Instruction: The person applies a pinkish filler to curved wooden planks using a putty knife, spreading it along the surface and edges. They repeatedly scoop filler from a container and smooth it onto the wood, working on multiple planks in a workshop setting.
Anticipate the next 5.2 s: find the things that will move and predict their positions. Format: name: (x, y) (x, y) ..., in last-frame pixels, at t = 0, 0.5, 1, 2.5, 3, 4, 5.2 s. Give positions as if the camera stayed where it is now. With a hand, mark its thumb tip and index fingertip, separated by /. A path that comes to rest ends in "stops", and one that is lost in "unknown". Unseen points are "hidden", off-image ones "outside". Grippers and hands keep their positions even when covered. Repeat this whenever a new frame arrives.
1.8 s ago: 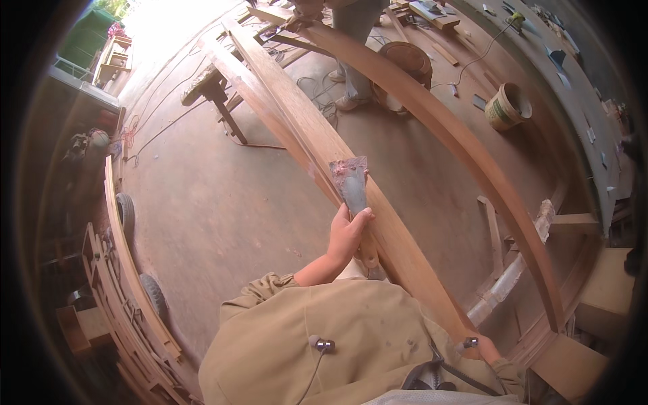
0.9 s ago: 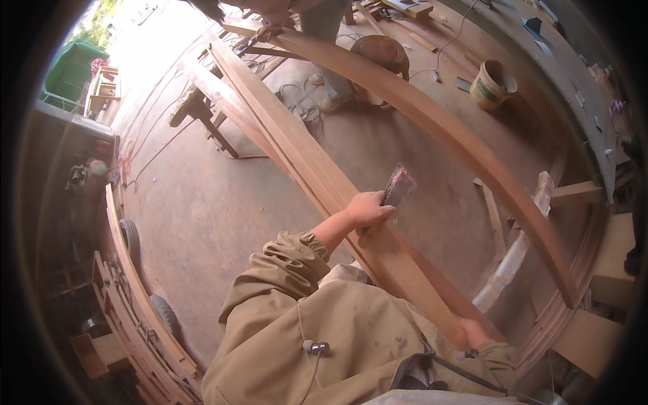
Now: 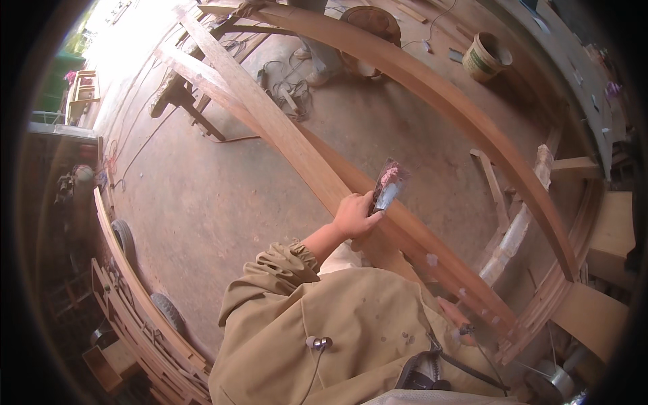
wide putty knife loaded with pink filler: (384, 195) (377, 196) (358, 220) (143, 183) (133, 122) (141, 87) (156, 82)
curved wooden plank with notched end: (332, 190) (338, 201) (348, 222) (246, 58) (241, 58) (246, 112) (207, 96)
left hand: (382, 214)/(372, 203) (378, 210)/(370, 202) (362, 222)/(364, 223) (147, 181)/(149, 181) (135, 120)/(139, 121) (147, 83)/(154, 82) (161, 76)/(162, 78)
right hand: (439, 298)/(432, 300) (431, 289)/(432, 282) (373, 275)/(395, 242) (224, 64)/(238, 39) (214, 55)/(227, 39) (190, 76)/(198, 62) (199, 73)/(208, 81)

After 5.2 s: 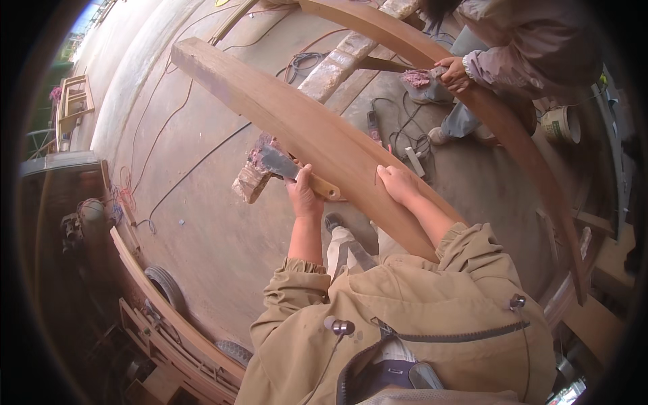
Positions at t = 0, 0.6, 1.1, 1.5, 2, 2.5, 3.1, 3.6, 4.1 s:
wide putty knife loaded with pink filler: (289, 170) (272, 214) (287, 215) (277, 231) (275, 249) (288, 266) (237, 231) (222, 224) (197, 154)
narrower putty knife with wooden handle: hidden hidden hidden hidden hidden (316, 272) (300, 209) (269, 157) (264, 152)
curved wooden plank with notched end: (370, 187) (351, 215) (369, 207) (376, 218) (362, 212) stops
left hand: (307, 166)/(296, 159) (293, 215)/(284, 204) (299, 223)/(296, 207) (289, 240)/(287, 226) (286, 256)/(286, 246) (286, 274)/(301, 272) (236, 246)/(244, 242) (224, 252)/(228, 244) (212, 149)/(212, 152)
right hand: (380, 166)/(384, 174) (359, 202)/(355, 213) (364, 205)/(370, 200) (355, 230)/(365, 204) (326, 265)/(335, 234) (338, 300)/(321, 274) (305, 228)/(302, 200) (276, 169)/(266, 154) (269, 166)/(264, 155)

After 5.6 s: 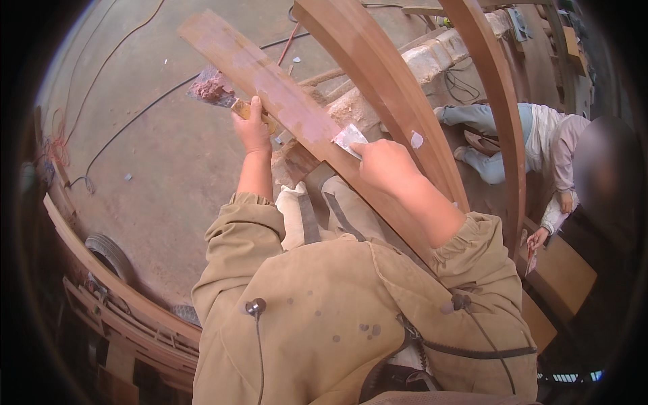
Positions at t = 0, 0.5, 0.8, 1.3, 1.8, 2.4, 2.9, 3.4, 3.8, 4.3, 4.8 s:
wide putty knife loaded with pink filler: (228, 99) (228, 100) (228, 100) (227, 98) (225, 99) (224, 98) (226, 97) (233, 175) (226, 198) (236, 201) (239, 202)
narrower putty knife with wooden handle: (360, 151) (350, 152) (351, 159) (375, 174) (367, 158) (368, 172) (388, 189) (373, 186) stops
left hand: (256, 98)/(251, 102) (255, 97)/(249, 100) (254, 96)/(247, 100) (253, 95)/(248, 99) (253, 94)/(246, 98) (251, 93)/(244, 97) (253, 93)/(246, 98) (259, 178)/(255, 183) (253, 204)/(249, 207) (263, 212)/(259, 214) (265, 215)/(259, 217)
right hand: (367, 161)/(354, 146) (360, 171)/(348, 154) (357, 172)/(344, 152) (379, 189)/(368, 167) (370, 175)/(360, 154) (373, 182)/(363, 171) (393, 199)/(380, 180) (375, 201)/(365, 177) (379, 200)/(370, 177) (382, 193)/(370, 171) (377, 199)/(368, 176)

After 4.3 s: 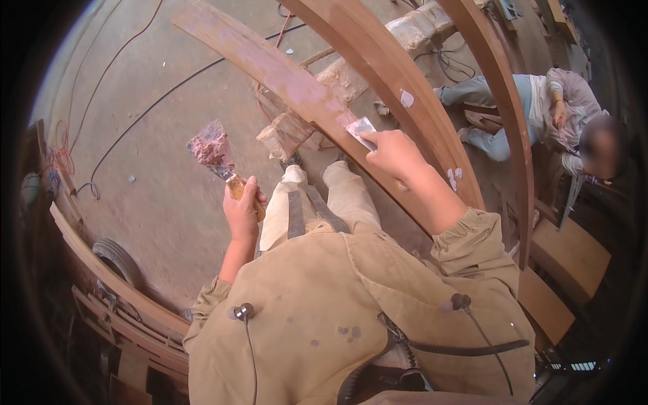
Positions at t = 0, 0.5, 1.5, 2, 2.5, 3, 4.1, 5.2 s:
wide putty knife loaded with pink filler: (225, 169) (227, 167) (270, 164) (314, 186) (327, 196) (329, 193) (278, 165) (284, 153)
narrower putty knife with wooden handle: (372, 143) (370, 148) (371, 170) (378, 173) (397, 189) (398, 196) (374, 164) (371, 184)
left hand: (252, 178)/(249, 182) (254, 179)/(249, 183) (283, 187)/(278, 193) (310, 218)/(305, 213) (321, 227)/(318, 221) (323, 226)/(319, 219) (288, 187)/(283, 193) (292, 175)/(286, 182)
right hand: (377, 153)/(362, 132) (373, 163)/(362, 140) (371, 185)/(358, 157) (393, 189)/(367, 173) (411, 206)/(387, 186) (409, 211)/(390, 196) (378, 180)/(368, 163) (372, 192)/(362, 172)

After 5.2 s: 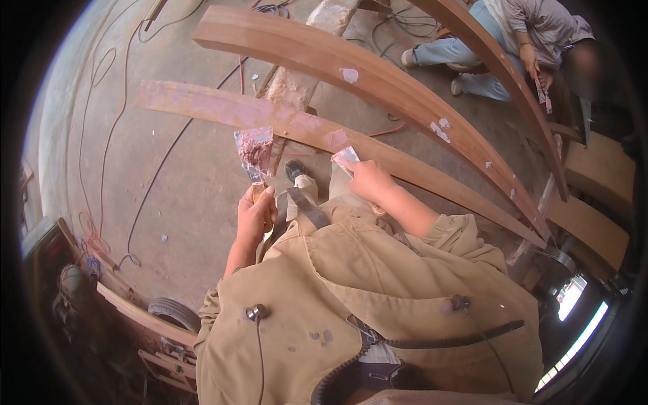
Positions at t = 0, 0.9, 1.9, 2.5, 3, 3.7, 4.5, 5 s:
wide putty knife loaded with pink filler: (257, 172) (246, 182) (251, 183) (254, 151) (331, 107) (482, 196) (509, 205) (514, 200)
narrower putty knife with wooden handle: (354, 169) (364, 135) (364, 133) (343, 172) (399, 161) (491, 194) (504, 201) (508, 193)
left hand: (271, 188)/(269, 195) (259, 196)/(260, 202) (264, 197)/(263, 204) (263, 166)/(259, 168) (336, 146)/(331, 137) (475, 212)/(470, 204) (499, 217)/(496, 210) (504, 215)/(502, 207)
right hand: (357, 176)/(343, 161) (374, 143)/(353, 138) (366, 139)/(353, 136) (353, 181)/(345, 168) (401, 155)/(391, 153) (489, 198)/(485, 196) (446, 262)/(443, 262) (459, 270)/(458, 267)

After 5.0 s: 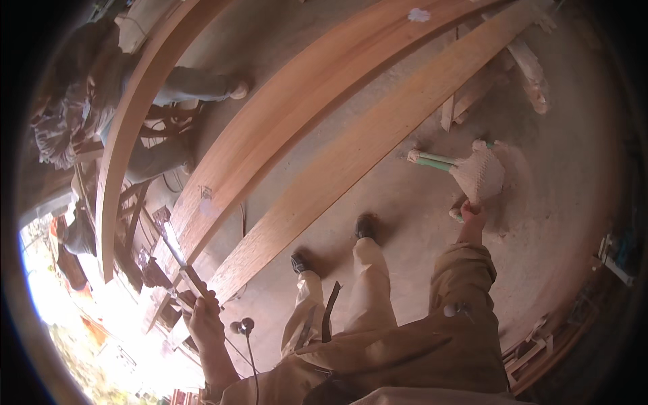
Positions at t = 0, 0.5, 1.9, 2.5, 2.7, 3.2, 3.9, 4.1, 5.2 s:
wide putty knife loaded with pink filler: (168, 287) (153, 315) (142, 352) (185, 378) (207, 382) (203, 376) (191, 355) (200, 352) (235, 336)
narrower putty knife with wooden handle: (182, 261) (163, 298) (139, 337) (178, 366) (199, 370) (198, 365) (184, 342) (191, 345) (172, 331)
cloth-covered stool with green legs: (476, 174) (427, 235) hidden hidden (285, 282) (270, 287) (288, 276) stops
left hand: (197, 300)/(194, 290) (176, 323)/(173, 320) (151, 351)/(149, 346) (192, 372)/(191, 373) (210, 374)/(210, 375) (207, 370)/(208, 372) (197, 355)/(198, 354) (207, 354)/(209, 352) (240, 335)/(242, 337)
right hand: (483, 206)/(478, 203) (436, 256)/(435, 254) (338, 279)/(341, 273) (274, 268)/(271, 261) (282, 303)/(283, 298) (276, 328)/(283, 325) (199, 343)/(202, 340) (189, 349)/(188, 345) (171, 332)/(174, 329)

